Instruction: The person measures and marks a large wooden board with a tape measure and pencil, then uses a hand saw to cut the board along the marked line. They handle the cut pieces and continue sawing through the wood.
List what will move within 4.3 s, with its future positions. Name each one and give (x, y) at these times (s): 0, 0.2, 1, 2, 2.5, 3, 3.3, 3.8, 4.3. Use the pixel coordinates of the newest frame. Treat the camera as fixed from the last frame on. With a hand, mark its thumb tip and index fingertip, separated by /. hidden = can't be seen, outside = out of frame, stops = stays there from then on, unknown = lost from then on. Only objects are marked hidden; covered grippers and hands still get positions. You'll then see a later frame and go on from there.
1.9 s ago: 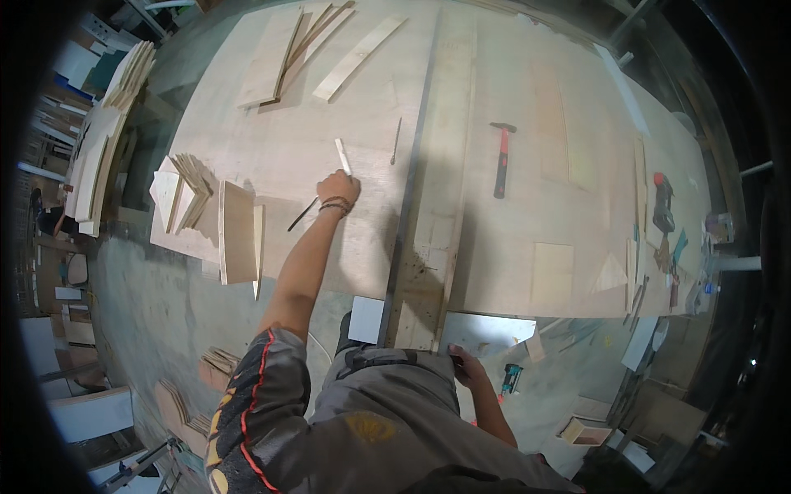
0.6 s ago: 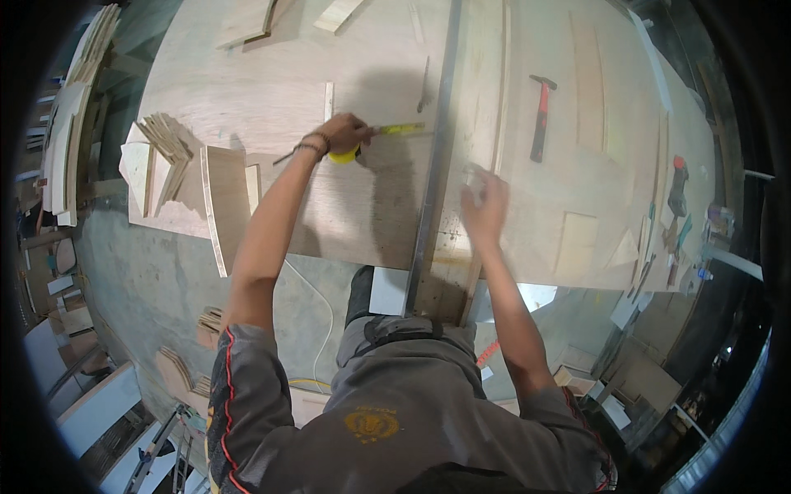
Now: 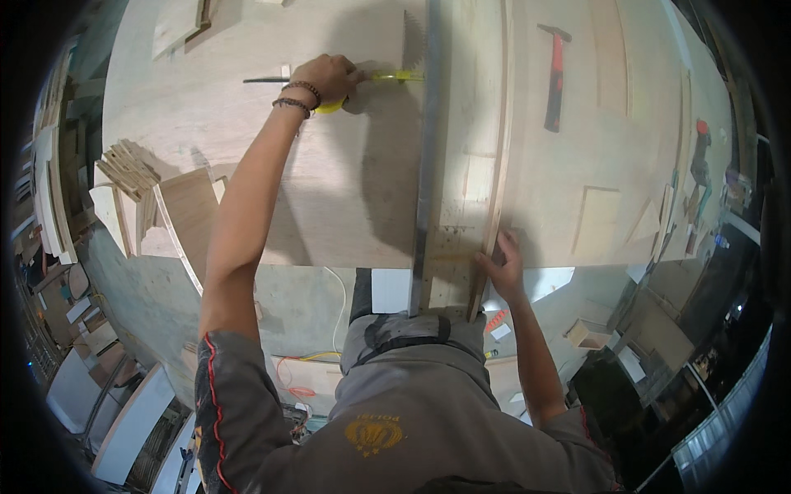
red and black hammer: (556, 77) (556, 77) (556, 77) (556, 77) (556, 77) (559, 75) (574, 71) (412, 264) (470, 261)
left hand: (364, 80)/(356, 79) (364, 71)/(348, 77) (353, 81)/(349, 76) (361, 71)/(343, 81) (365, 71)/(343, 83) (336, 78)/(353, 69) (358, 72)/(346, 76) (367, 73)/(350, 67) (366, 68)/(340, 78)
right hand: (477, 256)/(488, 227) (476, 261)/(488, 230) (481, 261)/(493, 227) (535, 223)/(532, 248) (484, 236)/(496, 215) (558, 112)/(580, 94) (571, 109)/(576, 100) (432, 313)/(437, 275) (474, 295)/(479, 273)

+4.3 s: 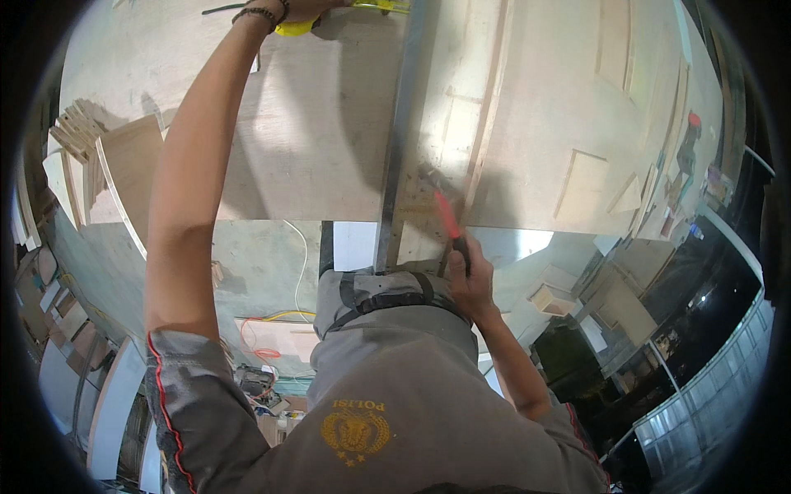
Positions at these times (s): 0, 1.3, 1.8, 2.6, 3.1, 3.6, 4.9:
yellow tape measure: (294, 26) (291, 144) (382, 159) (376, 152) hidden hidden (293, 139)
red and black hammer: (447, 216) outside hidden outside (572, 18) (571, 42) (571, 42)
long wooden saw fence with metal edge: (451, 74) (451, 74) (457, 15) (462, 11) (454, 14) stops
small pale wood strip: (257, 56) (257, 56) (257, 56) (257, 56) (260, 30) (265, 32) (327, 68)
left hand: (346, 3)/(314, 14) (350, 121)/(328, 118) (401, 154)/(390, 119) (403, 140)/(388, 110) (269, 53)/(247, 58) (268, 56)/(251, 60) (318, 91)/(313, 99)
right hand: (449, 254)/(455, 230) outside outside outside (545, 28)/(562, 18) outside (442, 226)/(445, 171)

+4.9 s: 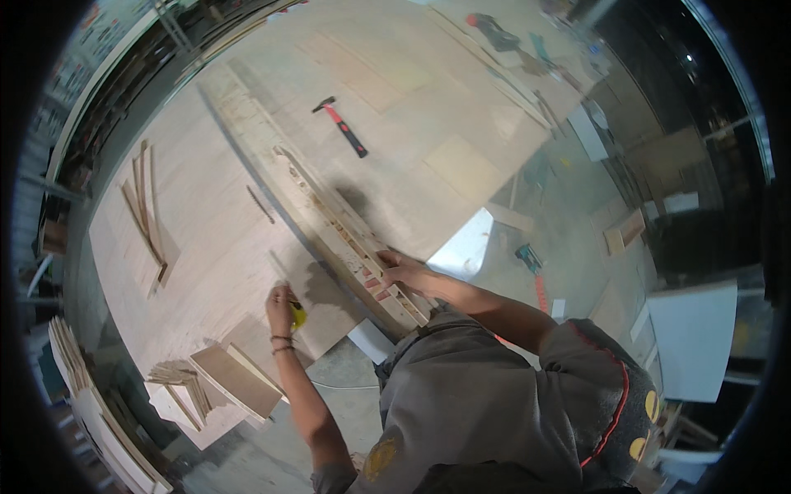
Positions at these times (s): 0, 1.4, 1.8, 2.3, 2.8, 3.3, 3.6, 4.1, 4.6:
yellow tape measure: (298, 316) (427, 212) (444, 202) (462, 185) stops
long pale knotted plank: (346, 232) (481, 108) stops
long reddish plywood board: (346, 68) (346, 68) (346, 68) (346, 68) (351, 75) (387, 76) (386, 96) (340, 228) (315, 285)
left hand: (286, 283)/(290, 289) (419, 209)/(412, 207) (443, 207)/(427, 194) (464, 223)/(434, 205) (414, 296)/(402, 295) (414, 270)/(404, 269) (421, 262)/(411, 259) (358, 231)/(340, 230) (326, 316)/(317, 320)
right hand: (383, 283)/(367, 258) (447, 187)/(464, 147) (447, 165)/(456, 144) (388, 132)/(405, 102) (372, 115)/(399, 88) (447, 96)/(412, 125) (455, 128)/(430, 152) (470, 234)/(437, 199) (423, 270)/(381, 234)

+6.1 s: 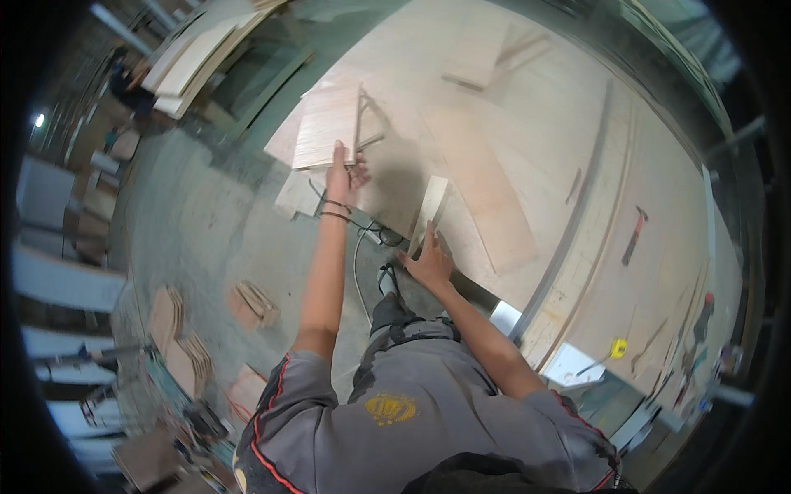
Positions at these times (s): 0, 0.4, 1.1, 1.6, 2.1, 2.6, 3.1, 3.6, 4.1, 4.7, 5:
short rectangular plywood panel: (328, 126) (331, 128) (278, 136) (331, 102) (423, 198) (486, 224) (460, 220) (459, 218) (512, 245) (334, 113) (334, 113)
pale tapered wooden wedge: (430, 207) (434, 205) (351, 88) (426, 104) (447, 208) (498, 260) (510, 255) (516, 249) (544, 262) (419, 143) (345, 107)
pale tapered wooden wedge: (337, 98) (337, 98) (336, 96) (401, 98) (446, 168) (487, 245) (491, 238) (500, 231) (534, 257) (392, 144) (325, 105)
left hand: (340, 144)/(360, 153) (341, 151)/(357, 160) (293, 160)/(307, 164) (336, 128)/(354, 129) (427, 190)/(447, 198) (495, 230)/(496, 234) (491, 219)/(488, 228) (492, 212)/(490, 223) (521, 227)/(528, 228) (428, 168)/(407, 147) (359, 111)/(337, 107)
right hand: (401, 253)/(434, 224) (413, 229)/(446, 211) (341, 125)/(361, 98) (396, 137)/(435, 122) (410, 233)/(454, 208) (527, 289)/(547, 269) (639, 378)/(646, 382) (645, 377)/(647, 383) (589, 313)/(593, 308) (474, 270)/(493, 248) (476, 249)/(504, 231)

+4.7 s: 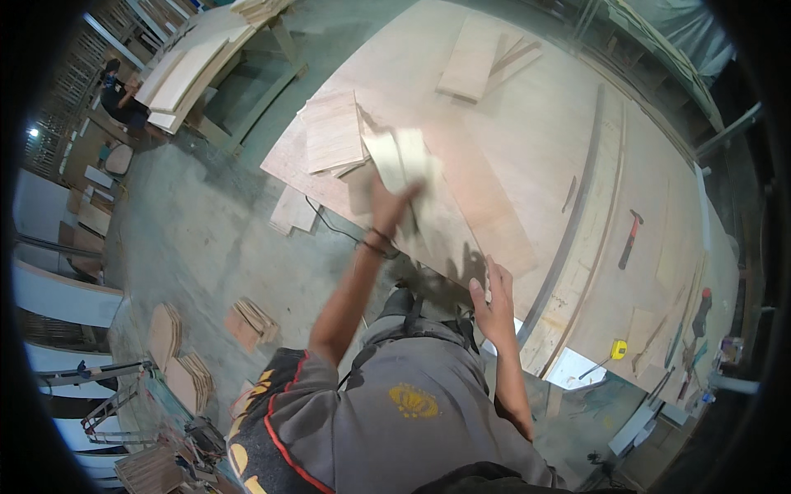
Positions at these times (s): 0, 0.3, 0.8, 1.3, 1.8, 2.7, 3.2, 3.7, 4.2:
long reddish plywood board: (482, 198) (461, 188) (468, 189) (471, 193) (479, 208) (484, 201) (481, 203) (477, 212) hidden
pale tapered wooden wedge: (412, 161) (334, 126) (342, 129) stops
pale tapered wooden wedge: (384, 163) (313, 124) (324, 129) stops
left hand: (421, 184)/(398, 163) (349, 129)/(326, 125) (306, 179)/(288, 177) (344, 224)/(330, 213) (413, 210)/(391, 179) (418, 203)/(408, 165) (416, 201)/(406, 163) (407, 207)/(402, 169) (367, 246)/(369, 224)
right hand: (473, 283)/(489, 260) (472, 261)/(499, 241) (492, 253)/(518, 213) (519, 254)/(522, 207) (519, 262)/(530, 236) (531, 259)/(552, 246) (532, 262)/(552, 246) (522, 269)/(541, 255) (428, 327)/(444, 315)

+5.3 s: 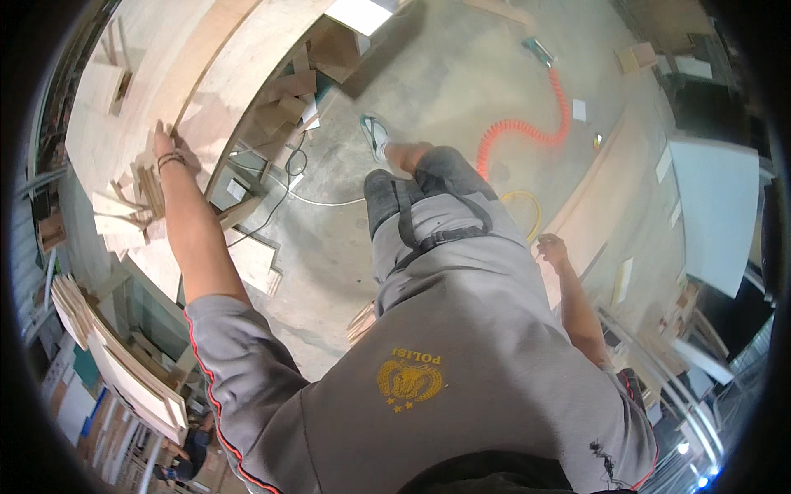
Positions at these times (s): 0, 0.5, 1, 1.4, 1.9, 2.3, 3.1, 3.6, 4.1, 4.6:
long reddish plywood board: (204, 56) (205, 60) (202, 67) (208, 64) (229, 56) (244, 46) (231, 51) (253, 58) (269, 61) (264, 58)
pile of plywood boards and thin strips: (111, 77) (111, 77) (111, 77) (111, 77) (111, 77) (111, 77) (111, 77) (96, 68) (100, 73) (88, 93)
left hand: (160, 117)/(168, 125) (146, 141)/(158, 138) (151, 140)/(169, 151) (171, 142)/(171, 169) (193, 133)/(172, 148) (216, 131)/(185, 139) (212, 115)/(180, 117) (153, 58)/(151, 55) (140, 58)/(137, 53) (118, 97)/(112, 94)
right hand: (537, 242)/(536, 239) (487, 210)/(485, 210) (478, 188)/(476, 189) (483, 223)/(483, 226) (467, 177)/(464, 176) (425, 81)/(426, 75) outside outside outside outside

